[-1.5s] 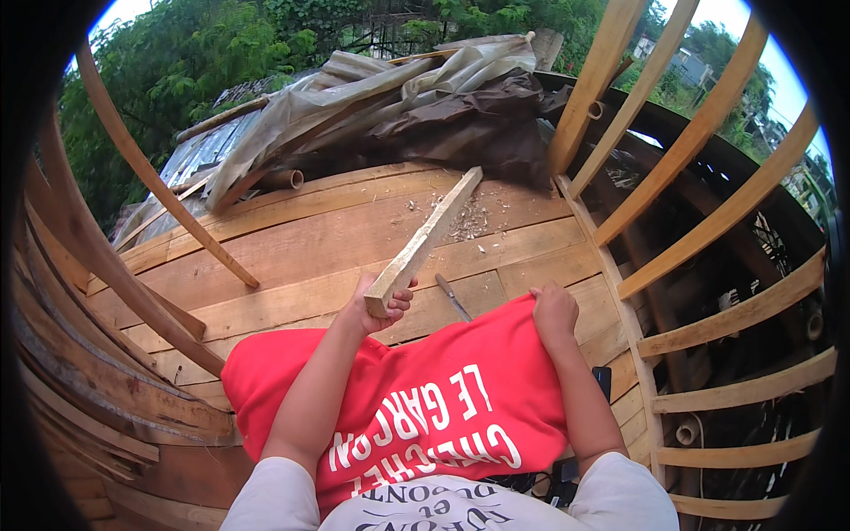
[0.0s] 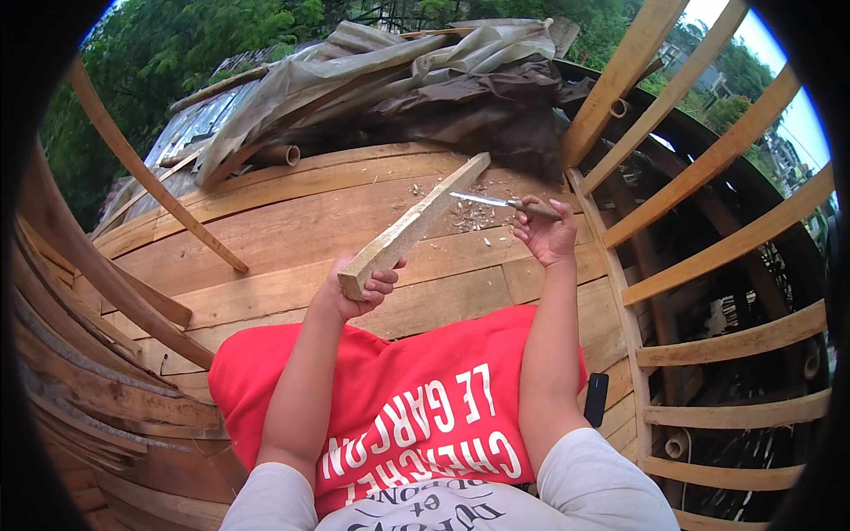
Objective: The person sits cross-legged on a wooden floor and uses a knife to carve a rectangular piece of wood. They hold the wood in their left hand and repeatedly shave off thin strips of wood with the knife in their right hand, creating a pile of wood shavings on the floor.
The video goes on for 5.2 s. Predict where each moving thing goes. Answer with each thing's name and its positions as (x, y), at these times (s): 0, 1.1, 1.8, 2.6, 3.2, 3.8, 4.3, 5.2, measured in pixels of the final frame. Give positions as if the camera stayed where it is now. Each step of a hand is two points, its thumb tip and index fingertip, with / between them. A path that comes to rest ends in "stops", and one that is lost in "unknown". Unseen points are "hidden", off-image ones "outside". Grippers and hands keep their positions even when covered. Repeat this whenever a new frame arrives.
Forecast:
knife with dark handle: (506, 203) (416, 209) (410, 228) (423, 214) (422, 214) (420, 204) (425, 208) (488, 165)
right hand: (549, 199)/(527, 198) (429, 235)/(434, 238) (440, 236)/(443, 241) (428, 236)/(443, 244) (426, 224)/(435, 234) (426, 217)/(437, 225) (426, 223)/(442, 243) (480, 182)/(476, 183)

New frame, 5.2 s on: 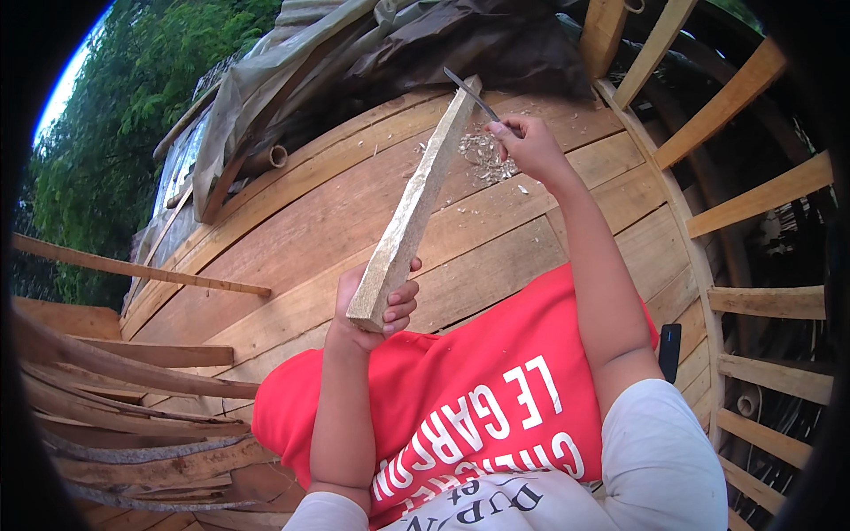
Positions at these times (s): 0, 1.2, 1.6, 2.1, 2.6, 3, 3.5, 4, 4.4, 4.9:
knife with dark handle: (486, 109) (407, 223) (386, 276) (435, 187) (416, 192) (416, 225) (442, 176) (432, 167) (408, 213) (441, 191)
left hand: (381, 258)/(413, 265) (374, 258)/(406, 260) (375, 260)/(406, 267) (392, 263)/(421, 273) (390, 257)/(419, 264) (389, 261)/(418, 265) (398, 258)/(425, 265) (399, 261)/(425, 272) (388, 264)/(413, 275) (377, 258)/(405, 271)
right hand: (488, 126)/(486, 127) (425, 225)/(458, 244) (420, 252)/(442, 273) (456, 185)/(469, 203) (453, 191)/(465, 205) (445, 196)/(458, 211) (464, 168)/(475, 185) (467, 165)/(479, 183) (441, 207)/(458, 222) (450, 188)/(463, 205)

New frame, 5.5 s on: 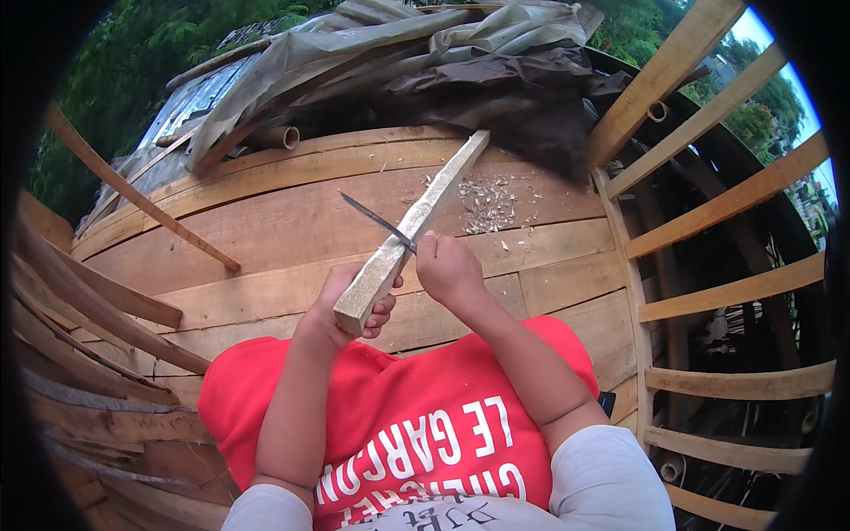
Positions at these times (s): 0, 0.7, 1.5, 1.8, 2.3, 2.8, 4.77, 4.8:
long rectangular piece of wood: (412, 226) (424, 234) (421, 225) (423, 234) (436, 224) (434, 210) (430, 231) (432, 231)
knife with dark handle: (397, 235) (429, 217) (449, 206) (427, 221) (437, 211) (425, 204) (401, 227) (416, 221)
left hand: (376, 264)/(397, 283) (389, 270)/(406, 291) (381, 261)/(403, 276) (384, 269)/(406, 290) (343, 234)/(385, 231) (371, 254)/(355, 236) (285, 253)/(307, 252) (287, 254)/(309, 253)
right hand: (442, 228)/(444, 251) (462, 223)/(465, 244) (472, 210)/(474, 229) (459, 225)/(464, 246) (465, 210)/(469, 241) (434, 224)/(445, 244) (453, 222)/(452, 247) (455, 222)/(454, 247)

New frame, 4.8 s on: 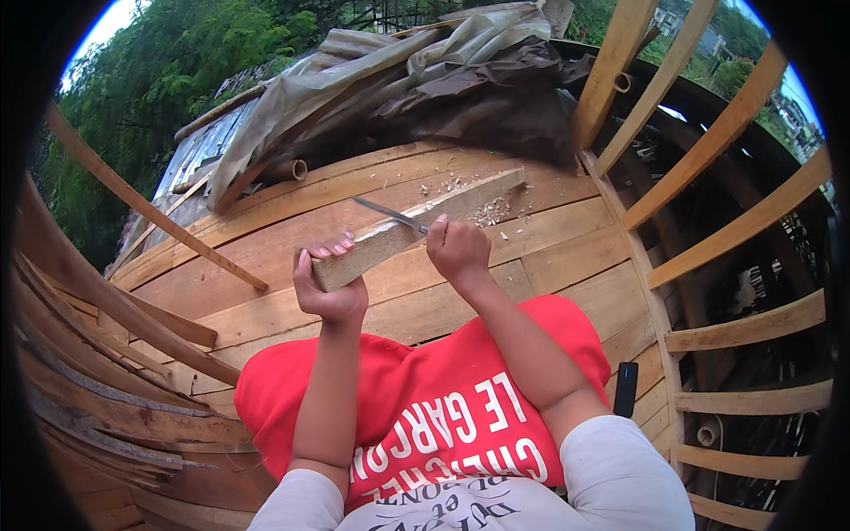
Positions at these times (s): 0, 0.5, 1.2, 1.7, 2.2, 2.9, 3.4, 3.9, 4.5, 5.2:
long rectangular piece of wood: (417, 223) (420, 223) (408, 222) (408, 220) (413, 219) (409, 229) (403, 223) (419, 217) (431, 218) (436, 214)
knife with dark handle: (410, 223) (413, 222) (404, 218) (413, 211) (430, 202) (432, 205) (404, 215) (422, 201) (416, 207) (453, 192)
left hand: (303, 258)/(320, 255) (306, 253)/(326, 252) (306, 254)/(326, 252) (305, 251)/(325, 250) (311, 251)/(330, 251) (317, 261)/(341, 261) (304, 258)/(322, 257) (304, 257)/(326, 256) (309, 263)/(332, 262) (302, 259)/(323, 258)
right hand: (443, 217)/(448, 240) (451, 210)/(456, 234) (441, 215)/(446, 239) (444, 216)/(449, 238) (451, 209)/(455, 233) (469, 205)/(471, 228) (443, 209)/(451, 231) (457, 202)/(459, 225) (463, 202)/(465, 223) (468, 196)/(466, 217)

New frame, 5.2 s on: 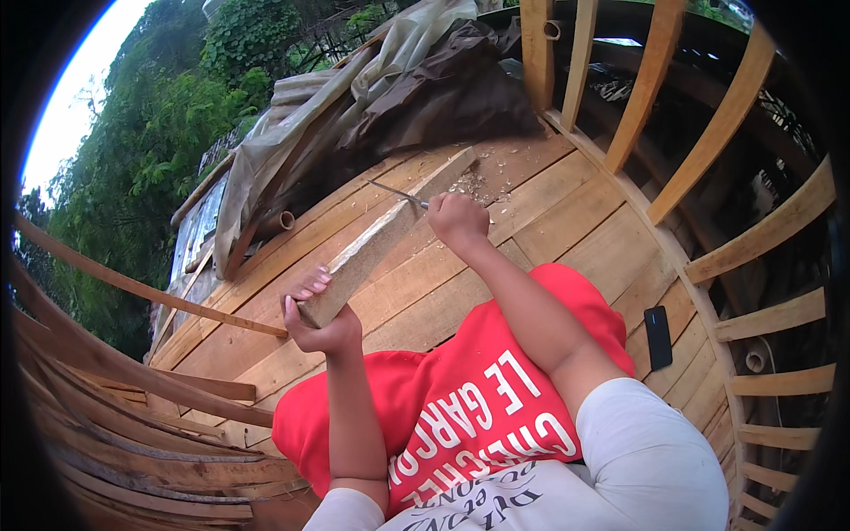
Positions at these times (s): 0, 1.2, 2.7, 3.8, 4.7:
long rectangular piece of wood: (389, 230) (362, 240) (340, 242) (349, 242) (341, 245)
knife with dark handle: (416, 200) (407, 208) (414, 197) (412, 203) (384, 225)
left hand: (288, 304)/(304, 299) (284, 312)/(302, 309) (277, 312)/(294, 311) (264, 318)/(280, 317) (262, 322)/(278, 322)

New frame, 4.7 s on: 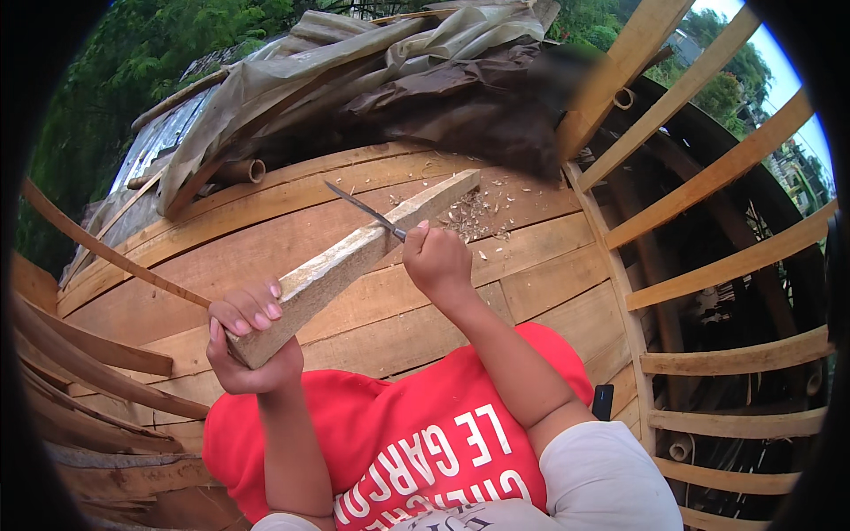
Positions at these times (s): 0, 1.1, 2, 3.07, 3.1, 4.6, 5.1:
long rectangular piece of wood: (359, 252) (371, 251) (378, 250) (363, 248) (360, 249) (349, 248) (349, 247)
knife with dark handle: (384, 222) (425, 201) (429, 203) (380, 213) (376, 217) (381, 216) (399, 204)
left hand: (217, 329)/(242, 337) (242, 314)/(264, 320) (229, 319)/(254, 321) (204, 323)/(230, 331) (201, 322)/(226, 331) (198, 317)/(221, 326) (188, 316)/(212, 328)
right hand: (431, 219)/(433, 243) (446, 210)/(447, 232) (450, 206)/(451, 227) (428, 215)/(428, 237) (427, 216)/(427, 238) (430, 210)/(430, 232) (433, 206)/(433, 228)

